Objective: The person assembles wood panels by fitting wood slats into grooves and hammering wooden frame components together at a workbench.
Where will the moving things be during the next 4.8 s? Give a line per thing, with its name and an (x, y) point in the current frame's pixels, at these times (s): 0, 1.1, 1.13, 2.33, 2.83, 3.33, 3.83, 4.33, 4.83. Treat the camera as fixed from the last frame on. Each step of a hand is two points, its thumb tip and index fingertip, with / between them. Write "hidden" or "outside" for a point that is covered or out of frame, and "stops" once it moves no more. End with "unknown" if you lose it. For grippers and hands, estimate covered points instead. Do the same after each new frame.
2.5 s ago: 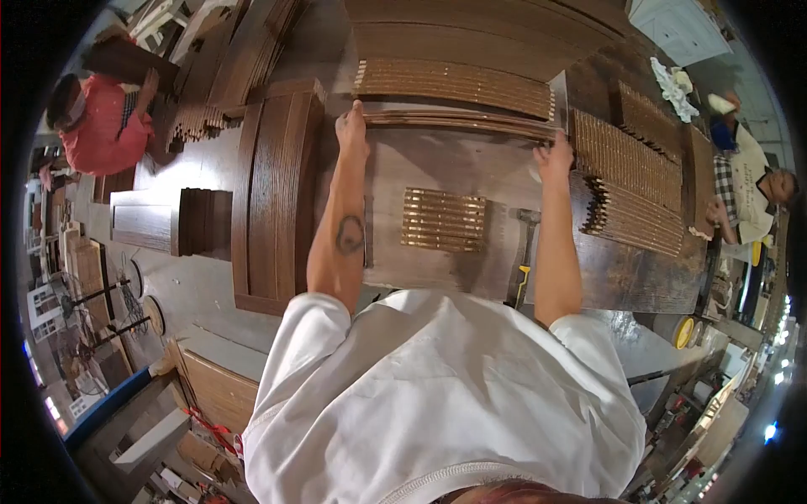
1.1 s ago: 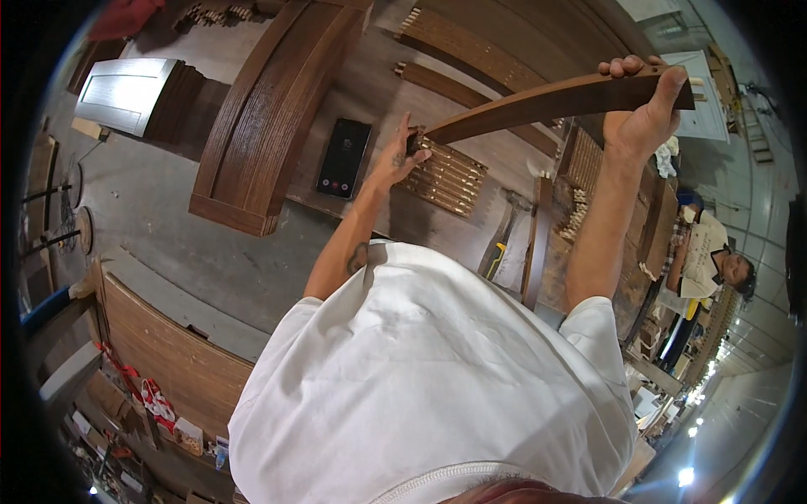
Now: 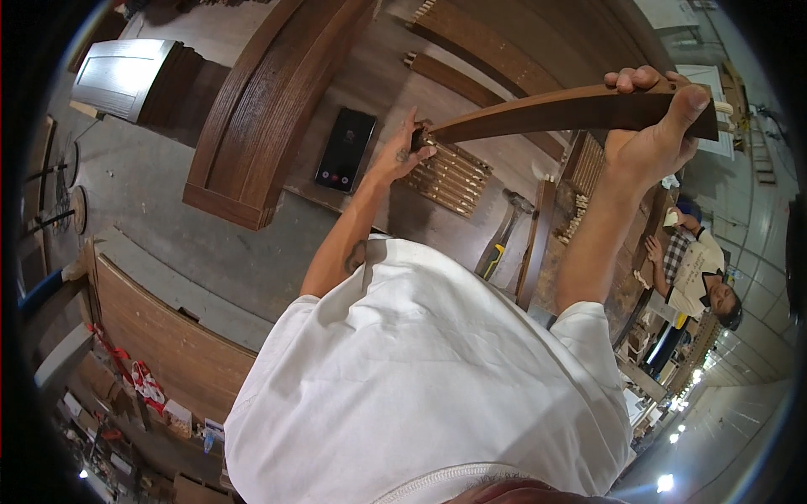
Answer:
long dark wooden stile with dowels (first): (542, 112) (529, 96) (535, 94) (494, 87) (597, 83) (588, 82) (523, 46) (552, 97) (559, 90)
short grooved wooden rail (first): (420, 137) (491, 150) stops
left hand: (434, 151)/(413, 107) (570, 133)/(574, 65) (573, 130)/(578, 66) (605, 124)/(601, 82) (360, 190)/(353, 179) (333, 216)/(335, 211) (526, 88)/outside (623, 44)/outside (633, 39)/outside
right hand: (699, 107)/(666, 77) (728, 109)/(682, 44) (735, 108)/(689, 43) (703, 95)/(648, 49) (740, 95)/(680, 46) (670, 54)/(643, 39) (517, 103)/(529, 67) (538, 232)/(534, 232) (558, 234)/(549, 244)

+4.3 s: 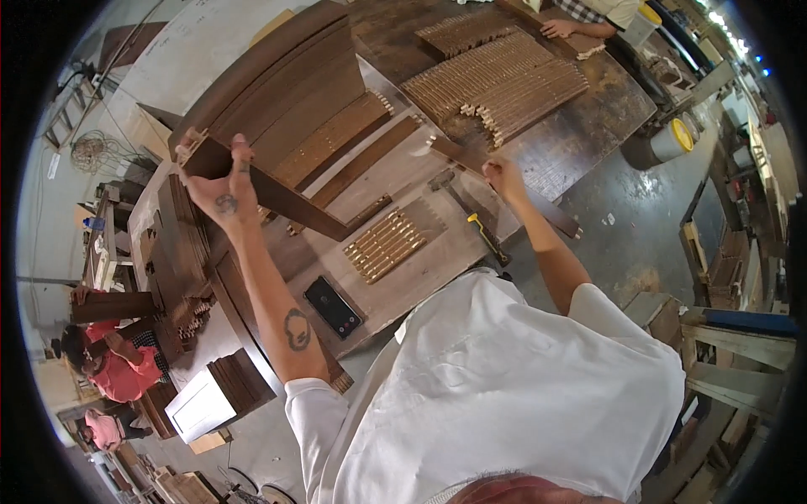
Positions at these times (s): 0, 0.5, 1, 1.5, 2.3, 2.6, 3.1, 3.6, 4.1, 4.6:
long dark wooden stile with dowels (first): (277, 198) (267, 199) (270, 199) (255, 204) (247, 192) (257, 217) (259, 223) (256, 207) stops
thin dark wooden panel: hidden hidden hidden hidden (259, 85) (260, 100) (413, 66) (344, 134) (328, 141) (285, 167)
short grooved wooden rail (second): (545, 118) (544, 109) (546, 118) (540, 121) (528, 121) stops
left hand: (232, 143)/(192, 134) (220, 146)/(195, 136) (223, 147)/(206, 139) (218, 138)/(205, 135) (227, 141)/(208, 143) (229, 146)/(212, 148) (223, 146)/(215, 141) (201, 174)/(213, 164) (183, 187)/(215, 164) (181, 185)/(204, 194)
right hand: (484, 166)/(487, 168) (499, 142)/(510, 153) (500, 160)/(523, 160) (495, 178)/(502, 160) (292, 57)/(272, 50) (306, 44)/(285, 43) (411, 96)/(407, 81) (365, 186)/(358, 175) (355, 194)/(354, 184) (348, 206)/(344, 195)

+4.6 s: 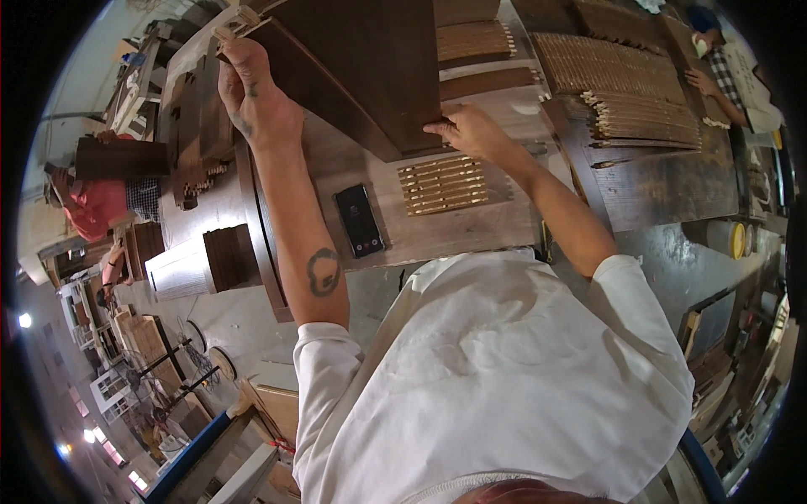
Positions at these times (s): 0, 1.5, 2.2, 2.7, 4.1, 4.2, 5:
long dark wooden stile with dowels (first): (328, 98) (276, 69) (276, 114) (316, 109) (275, 128) (283, 126) (291, 101)
long dark wooden stile with dowels (second): (467, 86) (467, 86) (467, 86) (467, 86) (467, 86) (467, 86) (468, 64)
thin dark wooden panel: (378, 63) (304, 34) (315, 81) (374, 71) (286, 107) (281, 95) (321, 58)
left hand: (229, 49)/(260, 66) (247, 21)/(243, 17) (185, 79)/(208, 60) (276, 17)/(256, 21) (92, 122)/(106, 98) (122, 95)/(130, 80) (201, 35)/(210, 35)
right hand: (426, 130)/(425, 115) outside (455, 115)/(459, 88) (448, 147)/(453, 124) (489, 125)/(495, 109) (496, 112)/(501, 98) (543, 64)/(541, 42)

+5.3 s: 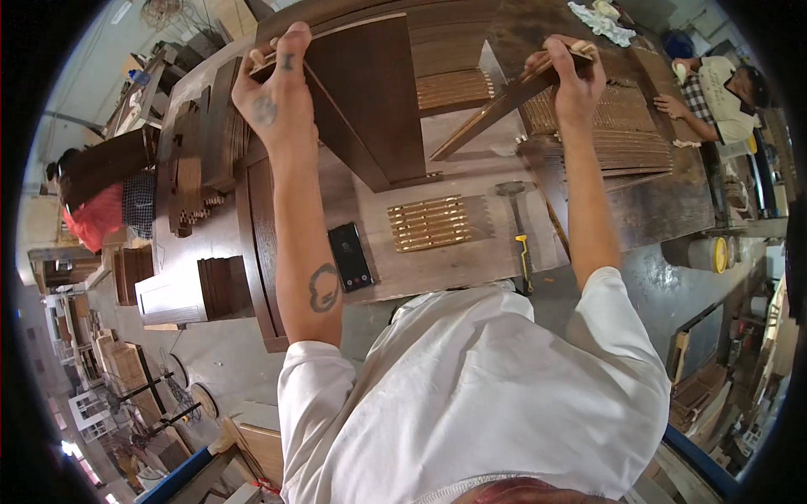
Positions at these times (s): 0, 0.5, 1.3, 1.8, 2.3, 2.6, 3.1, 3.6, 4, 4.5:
long dark wooden stile with dowels (first): (338, 132) (336, 148) (334, 141) (332, 141) (326, 132) (324, 126) (326, 114) (329, 104) (261, 99) (259, 113)
long dark wooden stile with dowels (second): (502, 103) (494, 111) (490, 105) (486, 105) (475, 95) (457, 92) (394, 65) (394, 39) (421, 20) (428, 46)
thin dark wooden panel: (376, 101) (372, 113) (368, 105) (365, 105) (360, 99) (357, 94) (361, 80) (364, 66) (360, 63) (357, 84)
left hand: (283, 35)/(286, 41) (286, 42)/(285, 60) (300, 23)/(286, 60) (295, 24)/(280, 68) (298, 23)/(294, 42) (299, 20)/(294, 40) (292, 39)/(285, 52) (294, 35)/(286, 54) (280, 50)/(297, 60) (291, 65)/(286, 68)
right hand: (557, 49)/(562, 48) (564, 9)/(574, 18) (568, 12)/(577, 13) (562, 11)/(574, 15) (539, 2)/(555, 3) (521, 12)/(538, 8) (417, 14)/outside outside/(417, 14) outside/(432, 28) (442, 9)/(443, 26)

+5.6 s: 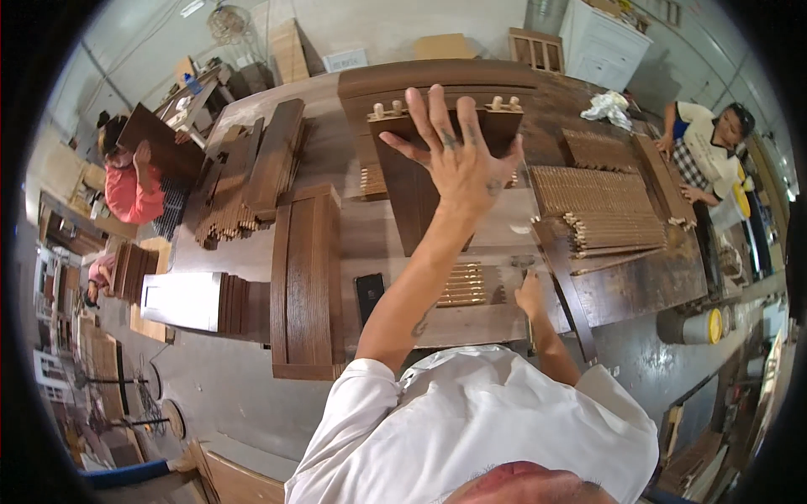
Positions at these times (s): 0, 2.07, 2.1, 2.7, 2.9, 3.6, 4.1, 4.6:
long dark wooden stile with dowels (first): (403, 189) (407, 162) (402, 165) (399, 198) (403, 204) (404, 197) (407, 192) (411, 189)
long dark wooden stile with dowels (second): (498, 139) (494, 184) (494, 184) (483, 186) (486, 188) (487, 188) (489, 186) (497, 185)
thin dark wooden panel: (435, 189) (457, 158) (458, 181) (440, 182) (444, 184) (443, 180) (449, 179) (454, 176)
hammer with yellow and black handle: (527, 302) (593, 99) (593, 98) (417, 0) (430, 59) (522, 27) (565, 103) (529, 225)
left hand: (516, 137)/(468, 98) (473, 148)/(420, 112) (444, 138)/(382, 111) (421, 151)/(410, 145) (430, 151)/(416, 144) (426, 151)/(417, 140) (423, 149)/(413, 139) (391, 137)/(395, 125)
right hand: (519, 286)/(529, 269) (542, 110)/(562, 109) (543, 109)/(562, 109) (409, 27)/(428, 27) (414, 74)/(439, 71) (500, 7)/(527, 40) (539, 96)/(546, 111) (527, 182)/(525, 176)

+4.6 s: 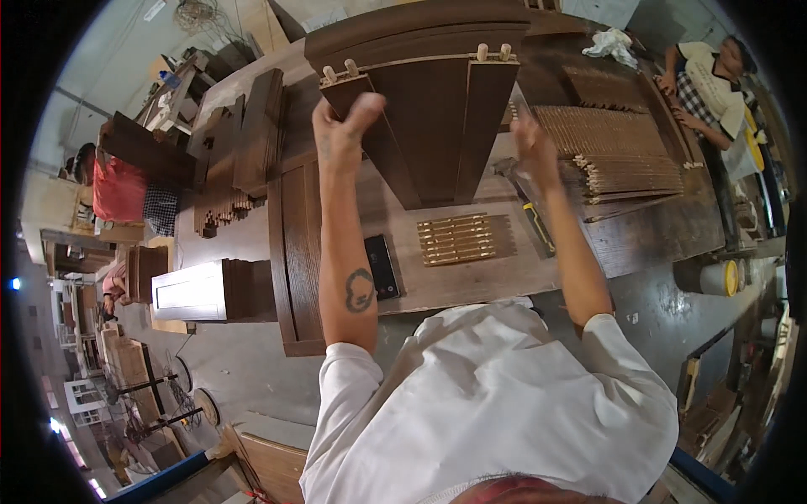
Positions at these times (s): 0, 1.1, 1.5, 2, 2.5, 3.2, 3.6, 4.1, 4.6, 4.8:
long dark wooden stile with dowels (first): (382, 151) (384, 143) (321, 172) (340, 161) (360, 156) (363, 172) (395, 161) (392, 171) (390, 172) (384, 176)
long dark wooden stile with dowels (second): (480, 132) (473, 127) (400, 140) (424, 126) (441, 126) (451, 140) (492, 140) (488, 141) (483, 150) (476, 150)
thin dark wooden panel: (429, 129) (425, 125) (354, 143) (376, 132) (396, 129) (407, 141) (440, 139) (438, 144) (437, 144) (428, 149)
short grooved wooden rail (first): (438, 202) (441, 200) (409, 215) (420, 216) (426, 213) (425, 218) (446, 216) (442, 216) (437, 216) (433, 217)
short grooved wooden rail (third): (451, 219) (451, 219) (451, 219) (451, 219) (449, 222) (526, 185) (629, 64) (509, 3) (438, 10) (361, 31)
left hand: (346, 100)/(352, 84) (385, 103)/(353, 73) (292, 137)/(280, 127) (315, 115)/(299, 104) (344, 98)/(327, 91) (353, 112)/(332, 103) (403, 106)/(379, 96) (412, 111)/(393, 98) (419, 110)/(397, 87) (418, 110)/(396, 84)
right hand: (521, 124)/(519, 117) (514, 83)/(492, 44) (500, 124)/(502, 118) (556, 194)/(559, 188) (476, 211)/(480, 209) (532, 172)/(537, 161) (653, 61)/(617, 37) outside outside (402, 29)/outside

